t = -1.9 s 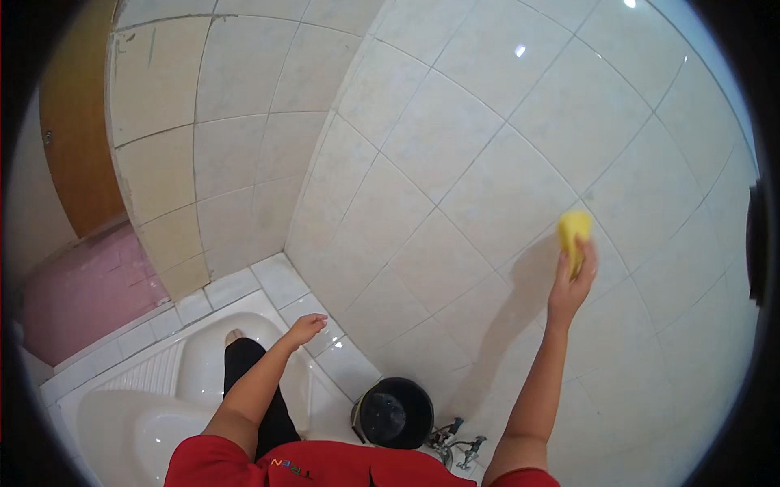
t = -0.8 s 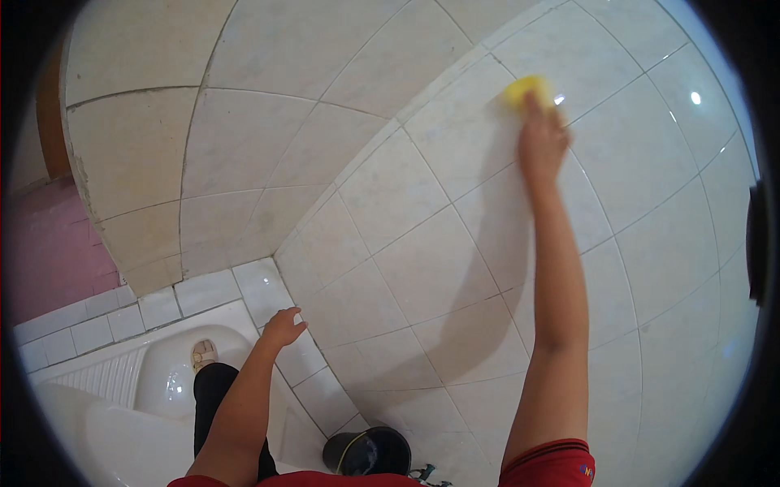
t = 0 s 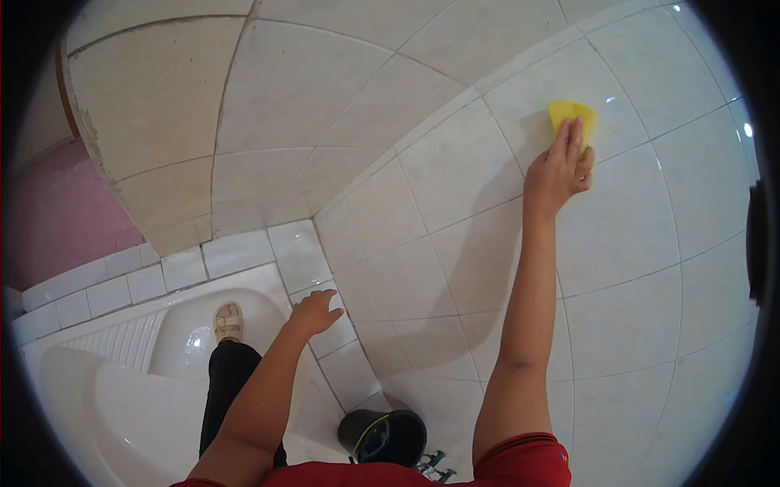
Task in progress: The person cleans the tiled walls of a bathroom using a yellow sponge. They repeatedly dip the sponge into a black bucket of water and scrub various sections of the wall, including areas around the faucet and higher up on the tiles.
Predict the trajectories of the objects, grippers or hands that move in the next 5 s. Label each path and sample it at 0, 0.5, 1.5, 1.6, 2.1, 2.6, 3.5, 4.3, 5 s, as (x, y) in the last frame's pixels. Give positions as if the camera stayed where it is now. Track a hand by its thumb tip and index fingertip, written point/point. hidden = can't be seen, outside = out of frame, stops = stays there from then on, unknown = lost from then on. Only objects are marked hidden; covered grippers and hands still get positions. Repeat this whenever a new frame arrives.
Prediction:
yellow sponge: (570, 122) (545, 181) (440, 282) (496, 220) (418, 194) (360, 247) (343, 248) (395, 268) (411, 312)
left hand: (340, 313)/(333, 292) (347, 326)/(341, 304) (346, 351)/(339, 328) (343, 350)/(335, 327) (341, 347)/(335, 326) (337, 332)/(332, 311) (316, 340)/(312, 319) (324, 356)/(319, 335) (333, 370)/(328, 349)
right hand: (557, 155)/(573, 119) (535, 219)/(544, 183) (447, 309)/(443, 285) (491, 256)/(497, 224) (421, 222)/(419, 198) (364, 263)/(359, 246) (336, 262)/(339, 250) (397, 295)/(395, 276) (413, 340)/(410, 320)

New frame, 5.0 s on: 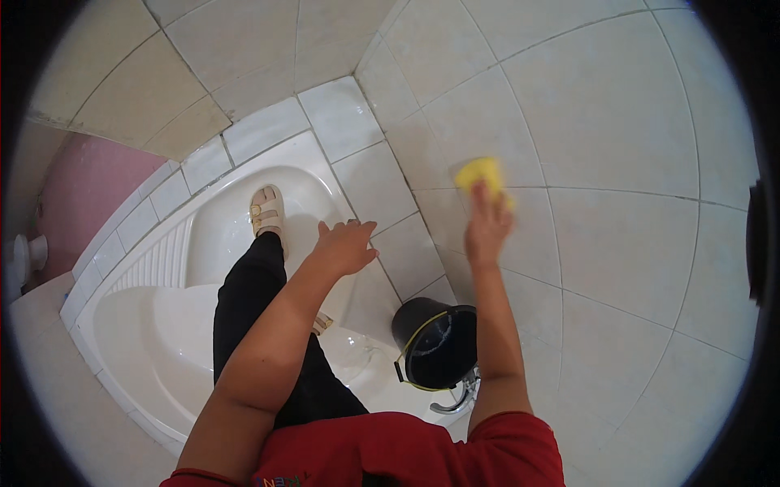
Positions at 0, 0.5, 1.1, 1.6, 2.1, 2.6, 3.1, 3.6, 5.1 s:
yellow sponge: (480, 177) (486, 162) (433, 213) (470, 181) (457, 351) (447, 350) (438, 349) hidden (442, 255)
left hand: (374, 255)/(370, 226) (374, 255)/(370, 227) (371, 257)/(367, 229) (378, 261)/(376, 233) (373, 263)/(371, 233) (355, 289)/(355, 260) (381, 287)/(382, 258) (376, 279)/(376, 251) (364, 263)/(363, 234)
right hand: (482, 214)/(479, 187) (485, 201)/(481, 170) (433, 232)/(430, 220) (475, 216)/(467, 192) (468, 352)/(462, 340) (418, 313)/(407, 314) (450, 338)/(443, 337) (474, 332)/(465, 335) (440, 254)/(442, 243)

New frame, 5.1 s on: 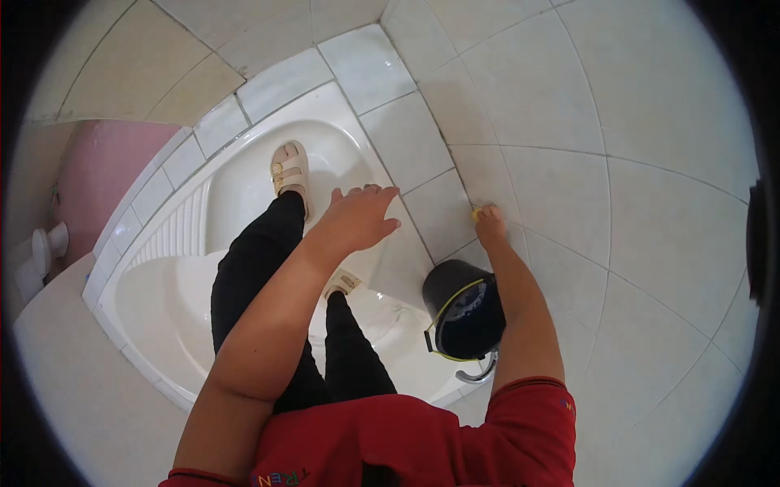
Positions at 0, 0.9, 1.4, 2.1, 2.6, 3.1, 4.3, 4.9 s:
yellow sponge: (478, 214) (457, 296) (440, 260) (409, 194) (464, 242) (516, 292) (517, 278) (487, 252)
black bucket with yellow handle: (464, 310) (464, 310) (465, 296) (438, 223) (453, 230) stops
left hand: (396, 226)/(394, 193) (399, 243)/(400, 211) (392, 265)/(395, 233) (396, 251)/(399, 218) (397, 248)/(395, 211) (394, 244)/(394, 209) (387, 244)/(387, 209) (393, 252)/(390, 217)
right hand: (476, 213)/(478, 201) (452, 299)/(464, 286) (431, 254)/(445, 253) (423, 182)/(419, 182) (452, 193)/(440, 199) (520, 296)/(522, 281) (525, 287)/(523, 275) (387, 211)/(398, 197)

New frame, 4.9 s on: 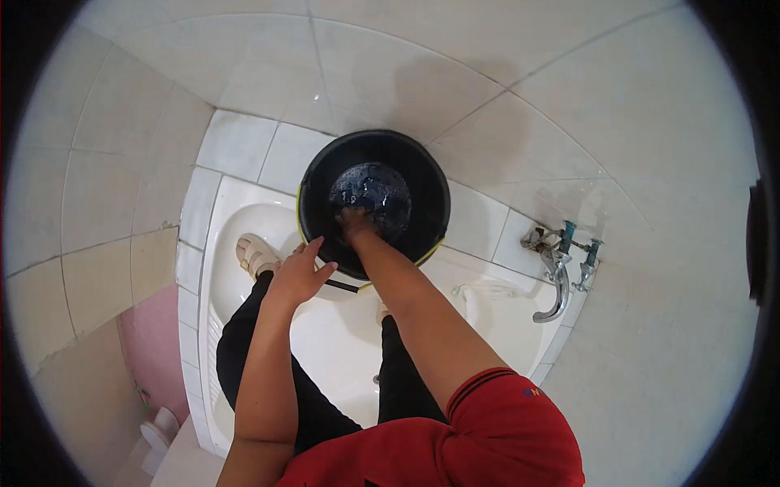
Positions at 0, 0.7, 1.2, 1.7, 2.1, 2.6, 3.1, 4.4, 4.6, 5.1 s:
yellow sponge: (441, 191) (361, 199) (543, 152) (524, 214) (618, 220) (557, 213) (374, 207) (406, 178) (600, 145) hidden
left hand: (333, 265)/(316, 238) (331, 258)/(316, 230) (326, 253)/(311, 227) (319, 251)/(306, 224) (317, 250)/(304, 223) (323, 255)/(308, 230) (323, 254)/(308, 227) (312, 249)/(298, 224) (303, 243)/(291, 220) (335, 299)/(330, 272)
right hand: (345, 228)/(348, 209) (363, 167)/(359, 183) (527, 172)/(559, 154) (531, 209)/(530, 204) (609, 217)/(621, 224) (555, 206)/(562, 205) (378, 215)/(372, 190) (401, 162)/(396, 168) (590, 155)/(607, 122) unknown

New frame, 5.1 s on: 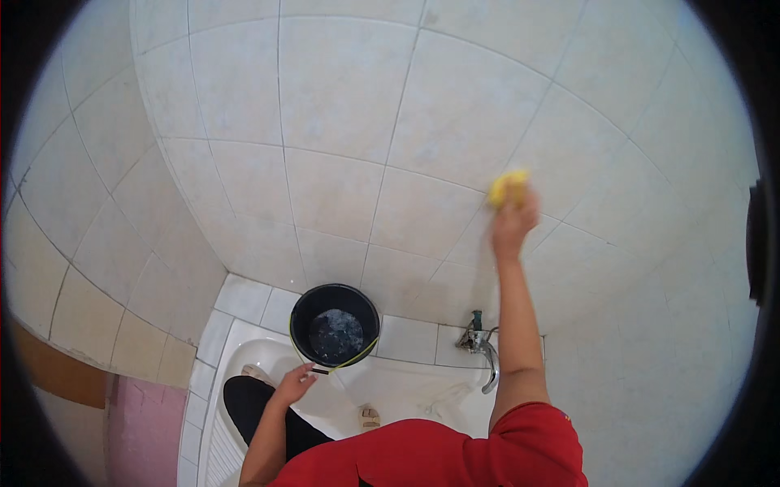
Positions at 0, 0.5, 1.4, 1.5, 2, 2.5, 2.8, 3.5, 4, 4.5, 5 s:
yellow sponge: (508, 187) (493, 94) (535, 198) (546, 222) (499, 245) (516, 418) (540, 429) (504, 233) (514, 224) (460, 209) (355, 335)
left hand: (316, 376)/(312, 364) (320, 369)/(315, 359) (319, 371)/(314, 363) (320, 373)/(315, 364) (333, 377)/(333, 368) (329, 375)/(329, 367) (331, 374)/(330, 366) (319, 371)/(320, 363) (287, 376)/(288, 366) (310, 406)/(309, 394) (294, 449)/(285, 436)
right hand: (509, 205)/(515, 184) (516, 114)/(509, 91) (541, 218)/(544, 197) (546, 238)/(553, 219) (500, 254)/(502, 248) (508, 414)/(512, 417) (540, 422)/(538, 428) (513, 252)/(522, 236) (527, 240)/(537, 224) (468, 234)/(472, 211) (357, 342)/(355, 327)

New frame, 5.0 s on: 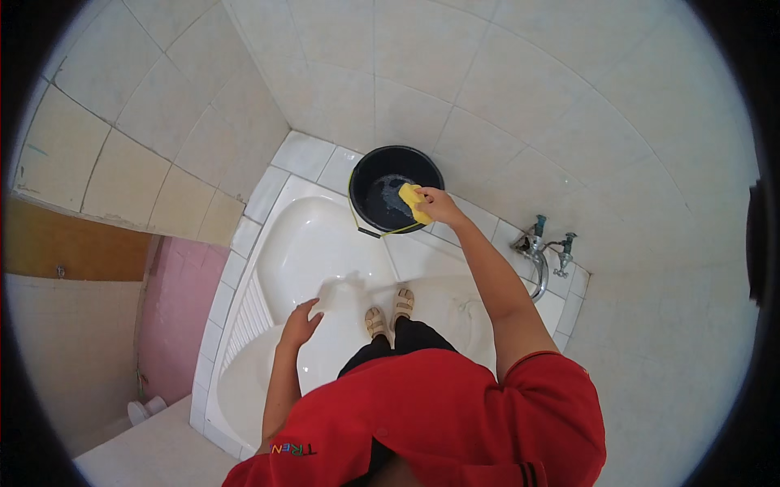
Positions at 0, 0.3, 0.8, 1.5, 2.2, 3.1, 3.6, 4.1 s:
yellow sponge: (414, 202) (395, 199) (399, 221) (401, 146) (544, 250) (646, 171) (673, 222) (725, 217)
left hand: (323, 315)/(317, 300) (326, 360)/(319, 350) (335, 375)/(330, 369) (308, 361)/(305, 357) (295, 321)/(296, 315) (359, 278)/(357, 270) (541, 139)/(553, 120) (716, 127)/(732, 120)
right hand: (416, 209)/(416, 194) (397, 202)/(394, 195) (394, 219)/(398, 217) (390, 138)/(390, 150) (559, 251)/(550, 246) (634, 184)/(648, 178) (661, 217)/(676, 223) (710, 213)/(724, 215)

